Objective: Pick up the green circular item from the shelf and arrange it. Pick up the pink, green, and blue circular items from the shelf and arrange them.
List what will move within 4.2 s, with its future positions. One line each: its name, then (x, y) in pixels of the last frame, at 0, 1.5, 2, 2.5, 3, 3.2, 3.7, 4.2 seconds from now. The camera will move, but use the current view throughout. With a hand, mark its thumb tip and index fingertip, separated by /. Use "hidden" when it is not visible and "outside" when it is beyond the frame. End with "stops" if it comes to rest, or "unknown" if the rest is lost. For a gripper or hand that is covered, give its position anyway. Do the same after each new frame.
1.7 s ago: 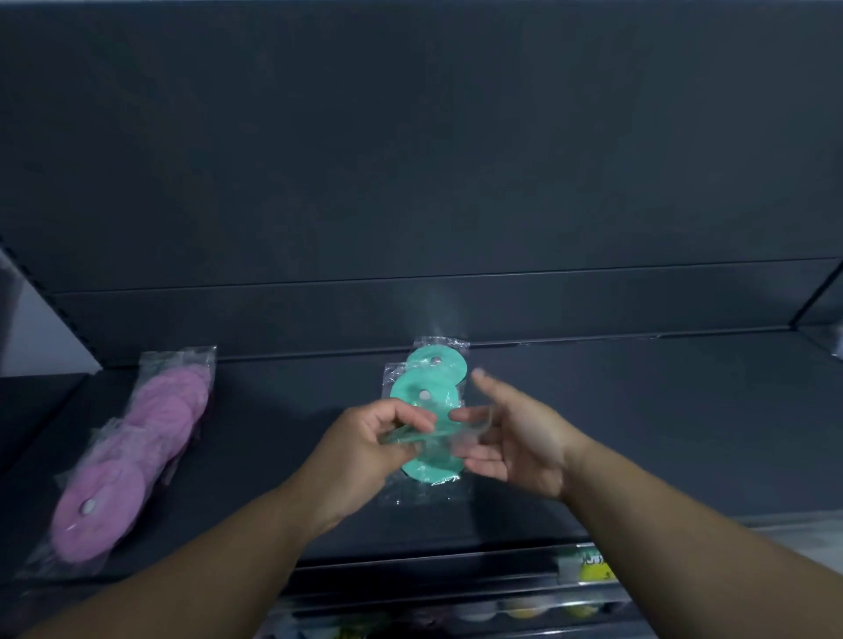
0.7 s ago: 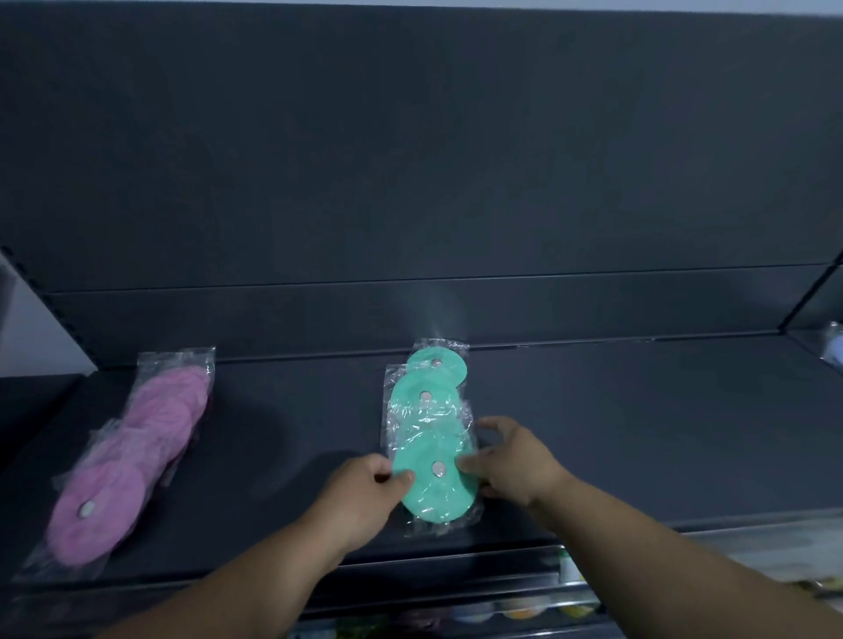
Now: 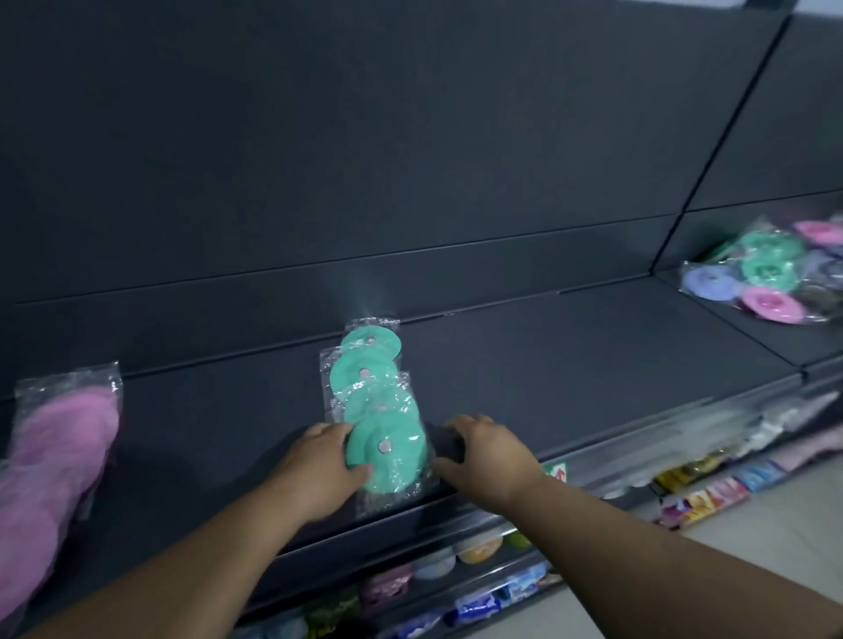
left hand: (374, 459)/(354, 419) outside outside outside outside outside outside outside
right hand: (431, 457)/(443, 423) outside outside outside outside outside outside outside

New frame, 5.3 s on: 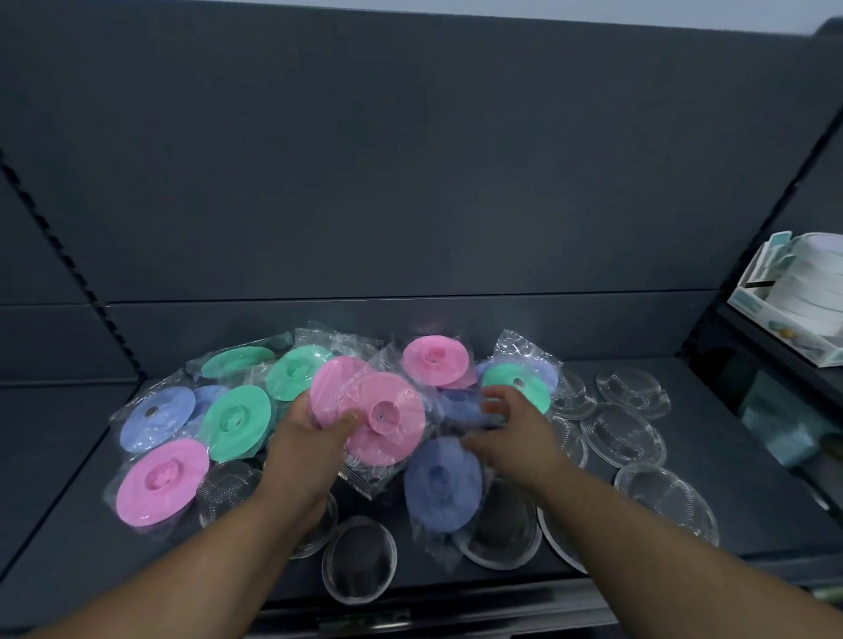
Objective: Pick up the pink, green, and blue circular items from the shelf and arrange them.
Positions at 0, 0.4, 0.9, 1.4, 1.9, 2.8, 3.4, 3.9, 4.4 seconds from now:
pink round lid in plastic wrap: (340, 390) (357, 376) (368, 392) (366, 412) (129, 517) hidden outside outside outside
pink round lid in plastic wrap: (385, 418) (407, 401) (422, 416) (428, 432) (213, 541) hidden outside outside outside
blue round lid in plastic wrap: (443, 484) (533, 392) (514, 427) (537, 408) (346, 479) hidden outside outside outside
green round lid in plastic wrap: (516, 387) (513, 384) (509, 379) (522, 364) (301, 430) hidden outside outside outside
left hand: (363, 408)/(351, 387) (382, 394)/(371, 369) (398, 413)/(384, 385) (403, 434)/(385, 407) (167, 551)/(158, 525) unknown
right hand: (461, 440)/(476, 396) (554, 353)/(568, 336) (496, 422)/(533, 353) (515, 399)/(539, 402) (350, 449)/(356, 423) unknown

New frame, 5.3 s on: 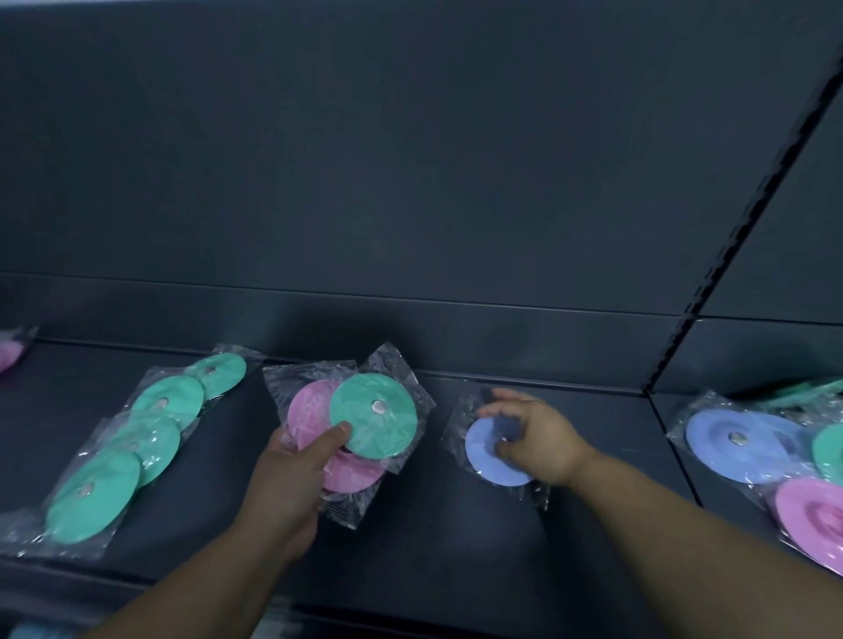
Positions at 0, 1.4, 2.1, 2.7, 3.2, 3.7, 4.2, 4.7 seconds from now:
pink round lid in plastic wrap: (312, 411) (304, 426) (123, 432) (58, 374) (41, 363) (15, 406) outside outside
pink round lid in plastic wrap: (350, 470) (345, 495) (171, 453) (84, 407) (64, 402) (133, 391) (66, 409) outside
blue round lid in plastic wrap: (498, 451) (481, 412) stops
green round lid in plastic wrap: (373, 415) (377, 431) (330, 432) (295, 399) (309, 399) stops
left hand: (347, 426)/(336, 407) (348, 445)/(337, 424) (180, 439)/(165, 419) (100, 398)/(116, 379) (81, 385)/(107, 372) (17, 412)/(31, 401) outside outside
right hand: (493, 443)/(476, 413) (382, 440)/(387, 452) (346, 436)/(347, 411) (261, 422)/(272, 390) (138, 399)/(144, 409) (206, 373)/(194, 378) (150, 378)/(139, 379) (73, 331)/(58, 326)

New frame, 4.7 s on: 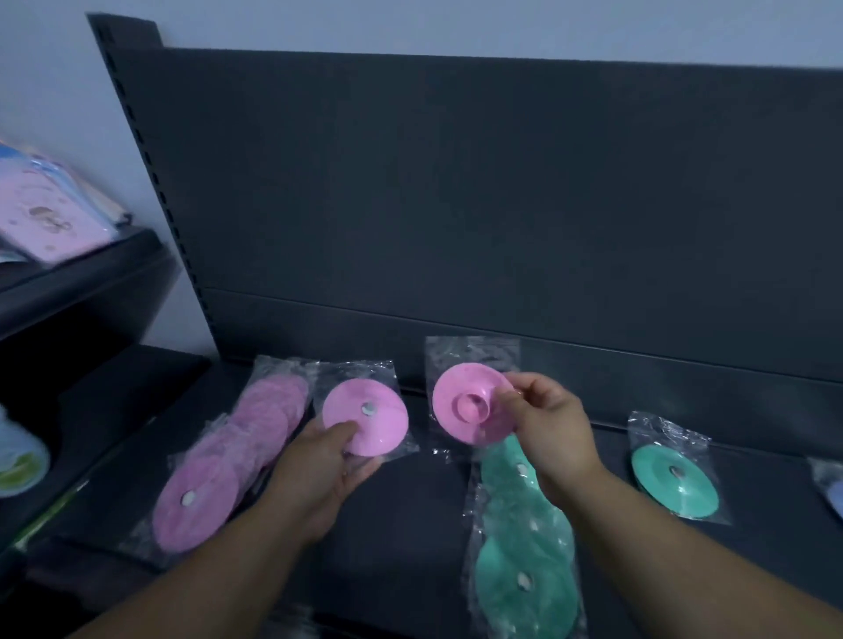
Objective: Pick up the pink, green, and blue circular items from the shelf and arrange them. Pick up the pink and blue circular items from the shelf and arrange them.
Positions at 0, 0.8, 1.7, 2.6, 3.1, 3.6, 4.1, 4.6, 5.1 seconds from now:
pink round lid in plastic wrap: (365, 416) (348, 387) (381, 416) (388, 399) (401, 413) hidden hidden hidden hidden
pink round lid in plastic wrap: (474, 403) (386, 379) (408, 441) (380, 440) (373, 447) hidden hidden hidden hidden
left hand: (361, 424)/(358, 405) (343, 394)/(351, 376) (383, 400)/(386, 414) (381, 455)/(364, 400) (485, 491)/(481, 419) outside outside unknown
right hand: (499, 388)/(493, 384) (414, 405)/(405, 396) (439, 432)/(447, 421) (393, 451)/(428, 404) (547, 503)/(576, 457) outside unknown

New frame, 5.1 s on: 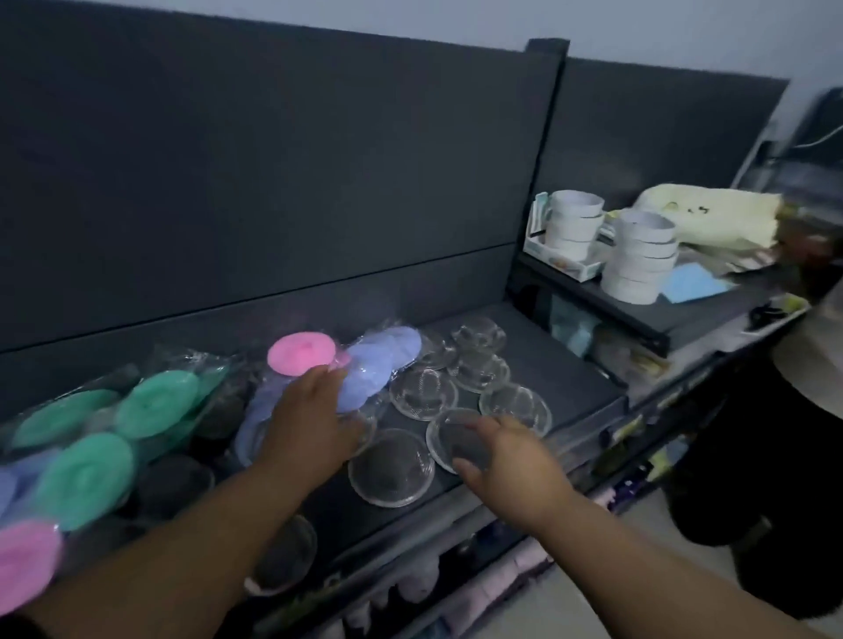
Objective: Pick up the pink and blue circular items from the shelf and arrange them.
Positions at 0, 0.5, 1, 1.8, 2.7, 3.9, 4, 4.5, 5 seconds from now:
pink round lid in plastic wrap: (302, 353) (306, 349) (312, 349) (244, 388) (240, 369) (285, 361) (269, 365) (246, 381) (250, 388)
pink round lid in plastic wrap: hidden (342, 362) (342, 362) (296, 351) (288, 374) (324, 401) (310, 398) (289, 407) (297, 410)
blue round lid in plastic wrap: (358, 383) (358, 383) (358, 383) (358, 383) (341, 395) (353, 360) (341, 357) (318, 362) (325, 361)
blue round lid in plastic wrap: (382, 353) (382, 353) (382, 353) (382, 353) (382, 353) (382, 353) (370, 366) (353, 374) (358, 345)
left hand: (359, 426)/(344, 378) (313, 353)/(273, 332) (333, 353)/(290, 326) (235, 371)/(215, 356) (270, 365)/(235, 345) (333, 360)/(285, 340) (317, 361)/(269, 345) (297, 369)/(238, 361) (306, 372)/(241, 368)
right hand: (450, 458)/(456, 416) (396, 388)/(396, 369) (374, 368)/(370, 349) (330, 346)/(303, 334) (345, 418)/(329, 377) (366, 332)/(367, 351) (375, 323)/(374, 337) (364, 365)/(363, 327) (382, 307)/(378, 306)

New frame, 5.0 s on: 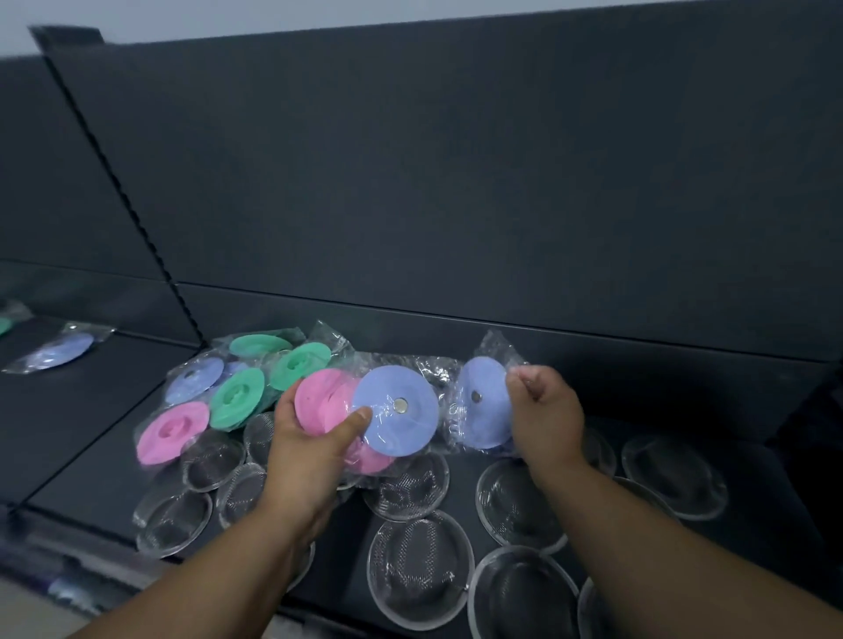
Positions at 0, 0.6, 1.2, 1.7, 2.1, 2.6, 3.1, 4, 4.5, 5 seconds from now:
pink round lid in plastic wrap: (320, 399) (107, 479) outside outside outside outside outside outside outside outside
pink round lid in plastic wrap: (358, 441) (180, 516) outside outside outside outside outside outside outside outside
blue round lid in plastic wrap: (395, 410) (229, 473) outside outside outside outside outside outside (15, 369) outside
blue round lid in plastic wrap: (482, 402) (290, 405) outside outside outside (66, 370) (84, 365) (94, 359) stops
left hand: (369, 411)/(325, 377) (189, 482)/(128, 442) outside outside outside outside outside outside outside outside
right hand: (513, 375)/(508, 373) (357, 373)/(359, 368) outside outside outside (61, 363)/(110, 355) (57, 386)/(85, 382) outside (23, 358)/(38, 349) outside/(37, 335)

